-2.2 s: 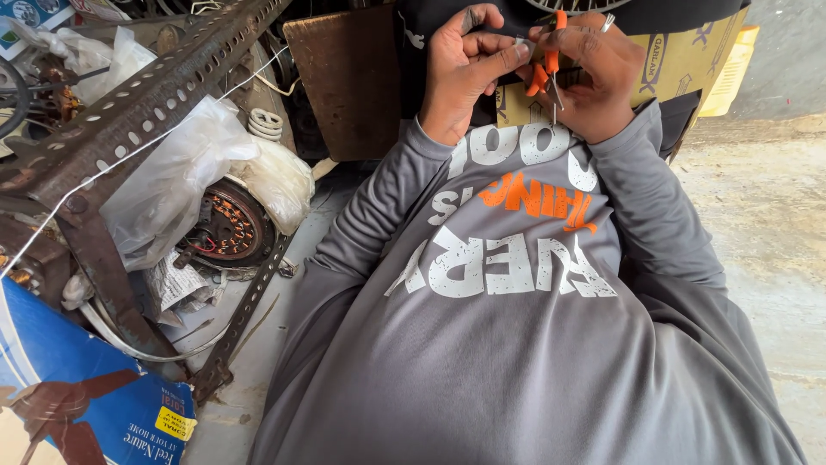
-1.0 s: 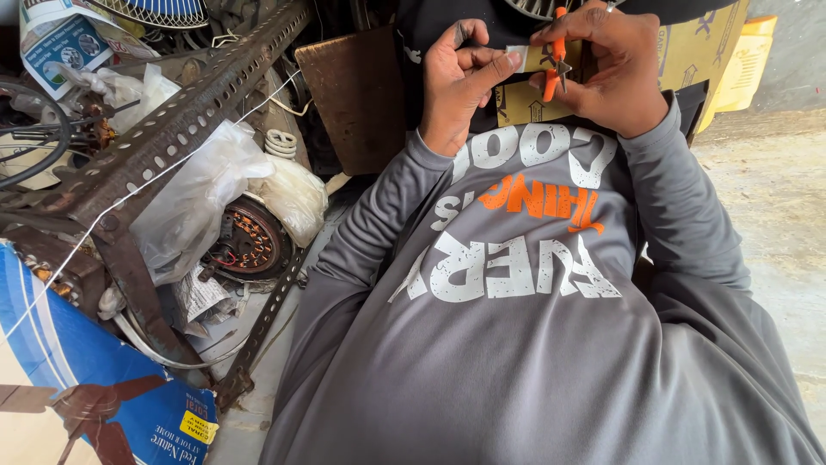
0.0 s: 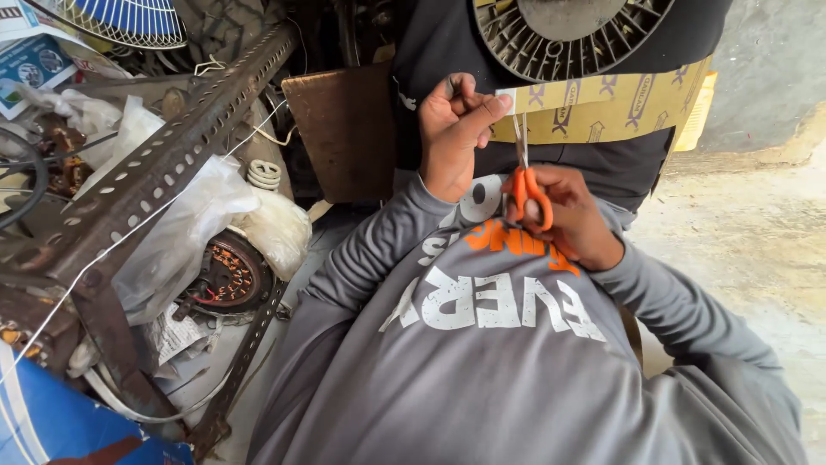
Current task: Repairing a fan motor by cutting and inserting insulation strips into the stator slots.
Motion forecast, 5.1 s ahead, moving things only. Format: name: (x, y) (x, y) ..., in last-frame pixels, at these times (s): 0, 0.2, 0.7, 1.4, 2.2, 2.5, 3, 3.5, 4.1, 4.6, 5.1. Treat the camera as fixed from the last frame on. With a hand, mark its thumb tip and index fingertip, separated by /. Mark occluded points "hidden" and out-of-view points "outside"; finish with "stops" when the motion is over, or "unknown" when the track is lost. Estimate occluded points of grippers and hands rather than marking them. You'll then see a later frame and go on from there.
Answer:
orange-handled scissors: (524, 173) (525, 171) (521, 164) (515, 150) (515, 148) (516, 145) (699, 67) (746, 51) (770, 138) (660, 158) (603, 112)
yellow printed insulation sheet: (626, 106) (625, 103) (633, 101) (632, 100) (631, 98) (632, 98) (691, 98) (763, 99) stops
small white insulation piece: (506, 101) (506, 97) (503, 96) (505, 95) (502, 95) (503, 94) (493, 96) (506, 93) (445, 95) (415, 103) (392, 120)
left hand: (503, 100)/(471, 100) (502, 96)/(467, 95) (499, 92)/(467, 93) (500, 93)/(468, 96) (498, 93)/(466, 98) (499, 94)/(468, 99) (489, 97)/(471, 97) (498, 88)/(497, 97) (436, 85)/(434, 86) (410, 92)/(399, 83) (384, 114)/(381, 107)
right hand: (530, 204)/(509, 187) (522, 202)/(504, 185) (516, 193)/(499, 179) (510, 178)/(495, 162) (509, 177)/(498, 164) (507, 176)/(498, 163) (671, 78)/(707, 54) (691, 80)/(717, 27) (759, 135)/(773, 134) (643, 167)/(646, 151) (588, 115)/(594, 96)

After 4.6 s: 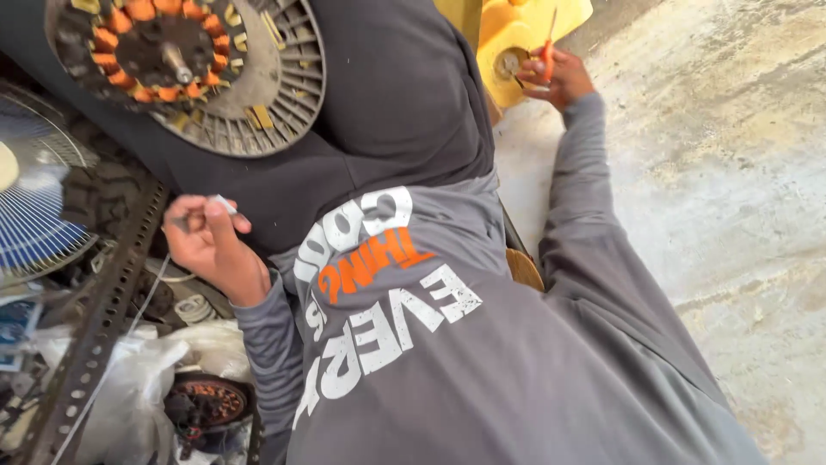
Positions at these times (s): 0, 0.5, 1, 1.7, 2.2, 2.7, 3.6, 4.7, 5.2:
orange-handled scissors: (549, 52) (476, 39) outside outside (488, 49) (406, 110) (352, 190) (358, 186) (347, 191)
yellow printed insulation sheet: (462, 15) (462, 15) (462, 15) outside outside outside (93, 419) (198, 312) (212, 297)
small white insulation piece: (225, 204) (224, 224) (338, 195) (349, 179) (340, 181) (316, 209) (326, 188) (333, 191) (339, 183)
left hand: (210, 202)/(198, 200) (212, 225)/(207, 221) (331, 195)/(346, 192) (344, 174)/(335, 166) (347, 188)/(311, 162) (315, 213)/(288, 191) (331, 187)/(300, 180) (339, 190)/(304, 177) (344, 186)/(310, 171)
right hand: (537, 72)/(534, 52) (465, 52)/(458, 31) outside outside (520, 62)/(487, 32) (430, 114)/(398, 107) (358, 190)/(340, 173) (359, 192)/(342, 174) (347, 201)/(332, 177)

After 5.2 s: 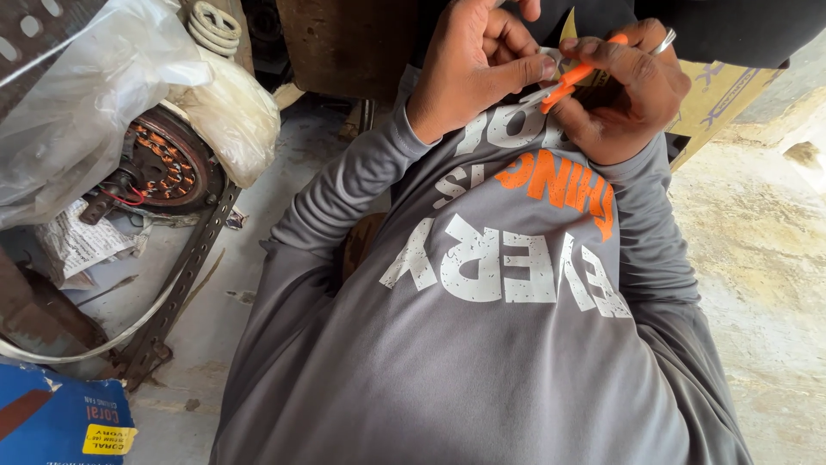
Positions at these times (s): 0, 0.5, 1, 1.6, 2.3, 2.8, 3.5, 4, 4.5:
orange-handled scissors: (570, 79) (568, 73) (623, 87) (576, 165) (563, 141) (559, 137) (556, 138) (559, 138) (717, 150)
yellow printed insulation sheet: (703, 97) (704, 99) (725, 90) (693, 107) (688, 94) (692, 91) (689, 94) (692, 93) (779, 92)
small white insulation piece: (550, 58) (551, 55) (550, 52) (574, 72) (568, 70) (569, 69) (561, 69) (563, 68) (554, 50)
left hand: (552, 66)/(535, 10) (539, 39)/(537, 40) (546, 56)/(522, 34) (572, 68)/(534, 38) (567, 71)/(521, 45) (564, 69)/(520, 43) (559, 70)/(514, 45) (562, 70)/(516, 43) (553, 50)/(517, 28)
right hand: (545, 87)/(587, 49) (552, 77)/(597, 43) (589, 108)/(672, 66) (573, 205)/(554, 189) (544, 181)/(531, 149) (541, 180)/(530, 147) (540, 177)/(530, 152) (540, 174)/(529, 158) (661, 174)/(668, 120)

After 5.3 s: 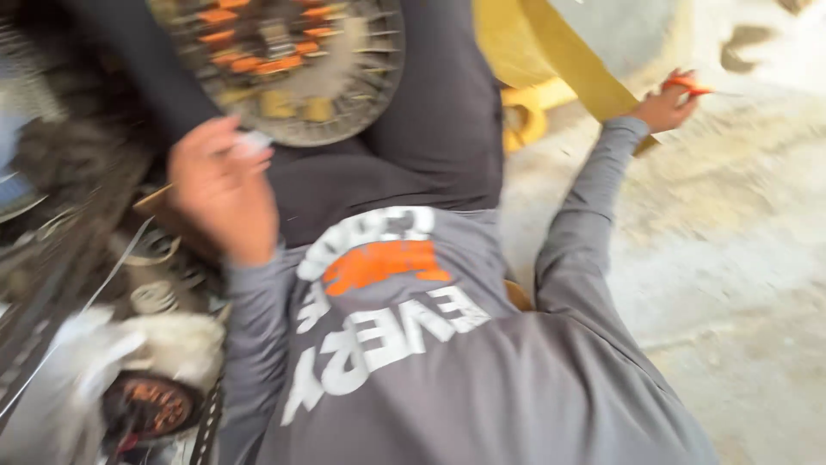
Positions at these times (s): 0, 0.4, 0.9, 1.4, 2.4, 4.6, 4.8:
orange-handled scissors: (690, 88) (675, 90) (598, 45) (501, 13) (539, 0) hidden outside
yellow printed insulation sheet: (568, 52) (610, 31) hidden hidden hidden hidden (556, 125)
small white insulation piece: (253, 142) (243, 142) (241, 154) (202, 154) hidden hidden hidden
left hand: (240, 139)/(236, 129) (238, 131)/(231, 142) (233, 152)/(229, 154) (195, 155)/(186, 152) (208, 154)/(194, 146) (525, 231)/(523, 227) (542, 206)/(541, 195)
right hand: (691, 77)/(704, 71) (658, 96)/(684, 95) (595, 33)/(602, 35) (498, 2)/(498, 21) outside unknown

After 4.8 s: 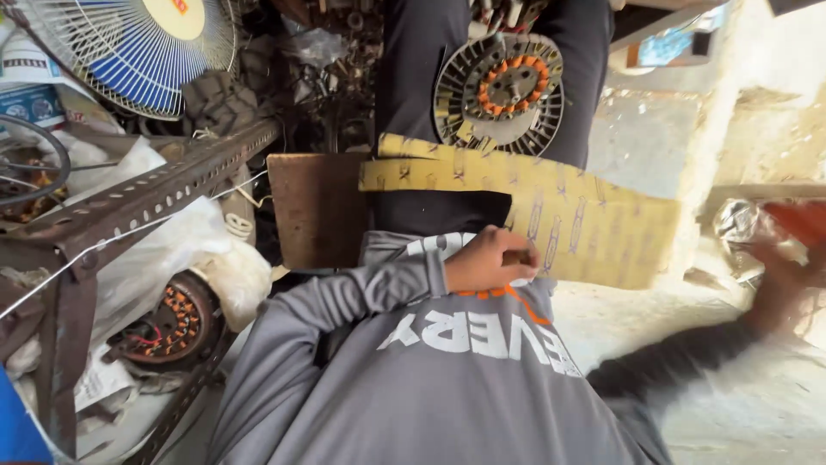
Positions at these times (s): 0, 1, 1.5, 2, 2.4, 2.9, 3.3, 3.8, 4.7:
orange-handled scissors: (794, 220) (510, 193) (453, 188) (471, 177) (461, 210) stops
yellow printed insulation sheet: (561, 213) (575, 199) (580, 212) (581, 212) (569, 211) (544, 204) (537, 203) (540, 200) (535, 197)
small white insulation piece: hidden (433, 164) (428, 182) (430, 203) (436, 205) (444, 208) (450, 211) stops
left hand: (532, 274)/(533, 265) (430, 160)/(427, 160) (437, 195)/(435, 191) (428, 205)/(415, 175) (454, 208)/(455, 180) (454, 211)/(439, 172) (452, 212)/(433, 171) (444, 205)/(435, 175) (450, 205)/(432, 178)
right hand: (754, 238)/(789, 215) (508, 206)/(514, 175) (462, 208)/(464, 169) (475, 195)/(480, 163) (468, 221)/(467, 192) (455, 221)/(455, 199) (455, 222)/(460, 203) (454, 222)/(462, 199) (447, 220)/(460, 197)

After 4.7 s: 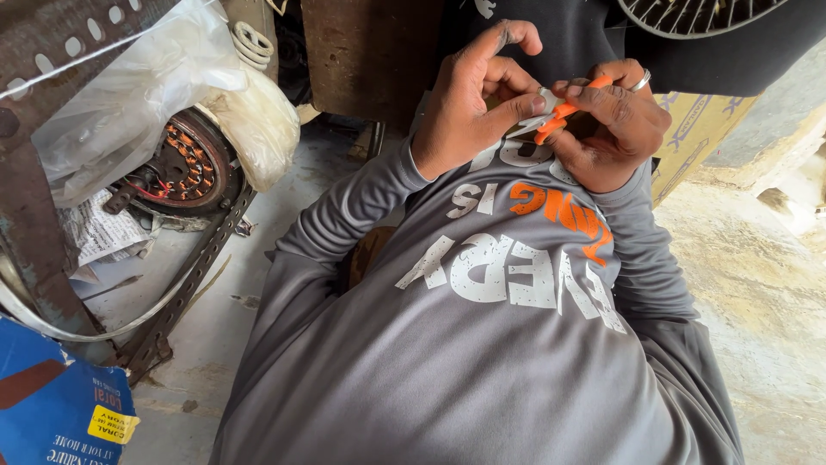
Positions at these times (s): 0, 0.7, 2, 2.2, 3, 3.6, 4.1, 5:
orange-handled scissors: (558, 114) (700, 145) (564, 149) (567, 150) (562, 148) (557, 119) (652, 75) (628, 86)
yellow printed insulation sheet: (690, 129) (660, 107) (701, 118) (700, 120) (694, 114) (676, 103) (724, 112) (732, 140)
small white insulation piece: (547, 99) (554, 80) (576, 89) (577, 90) (574, 89) (553, 62) (566, 52) outside
left hand: (547, 100)/(536, 46) (548, 71)/(525, 33) (571, 78)/(547, 38) (572, 79)/(548, 40) (572, 77)/(546, 40) (551, 56)/(526, 15) (565, 49)/(573, 14) outside
right hand: (532, 119)/(567, 91) (644, 188)/(676, 133) (546, 191)/(533, 151) (548, 191)/(533, 151) (542, 186)/(534, 165) (538, 153)/(534, 149) (636, 93)/(672, 53) (618, 119)/(654, 73)

